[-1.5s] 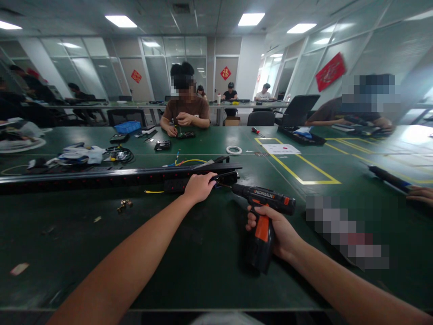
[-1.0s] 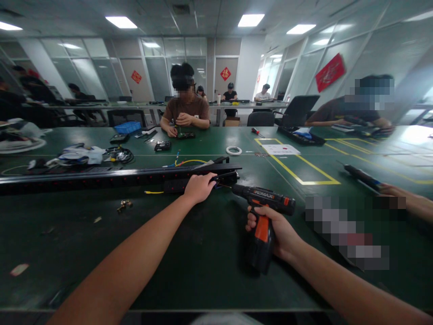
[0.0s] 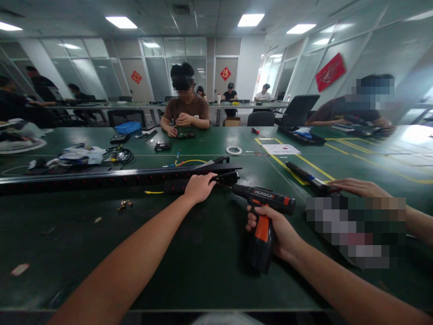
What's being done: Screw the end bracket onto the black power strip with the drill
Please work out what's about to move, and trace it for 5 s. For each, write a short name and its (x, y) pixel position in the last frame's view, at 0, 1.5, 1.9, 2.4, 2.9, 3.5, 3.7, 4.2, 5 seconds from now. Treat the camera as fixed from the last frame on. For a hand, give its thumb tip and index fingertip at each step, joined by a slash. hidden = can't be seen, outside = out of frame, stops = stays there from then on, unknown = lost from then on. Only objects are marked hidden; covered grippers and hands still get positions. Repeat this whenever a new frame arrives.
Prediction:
black and orange cordless drill: (264, 213) (263, 214) (261, 214) (251, 219) stops
right hand: (253, 209)/(251, 208) (253, 209)/(250, 208) (252, 208)/(249, 208) (239, 210)/(238, 213) (239, 211)/(238, 213) stops

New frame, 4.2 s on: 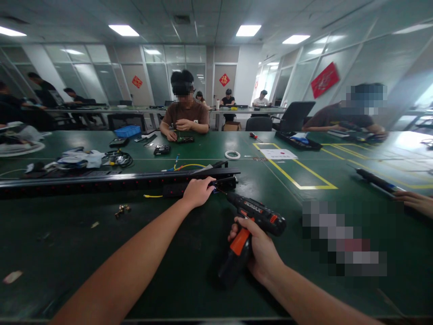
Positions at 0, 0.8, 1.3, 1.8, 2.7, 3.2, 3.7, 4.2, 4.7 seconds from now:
black and orange cordless drill: (248, 224) (249, 224) (249, 224) (248, 224) (249, 225) (247, 224) (248, 215) (227, 235) (231, 239)
right hand: (237, 217)/(237, 220) (237, 217)/(237, 221) (237, 217)/(237, 219) (237, 217)/(236, 219) (237, 218)/(237, 220) (236, 216)/(235, 218) (231, 216)/(232, 217) (241, 243)/(233, 231) (245, 245)/(237, 236)

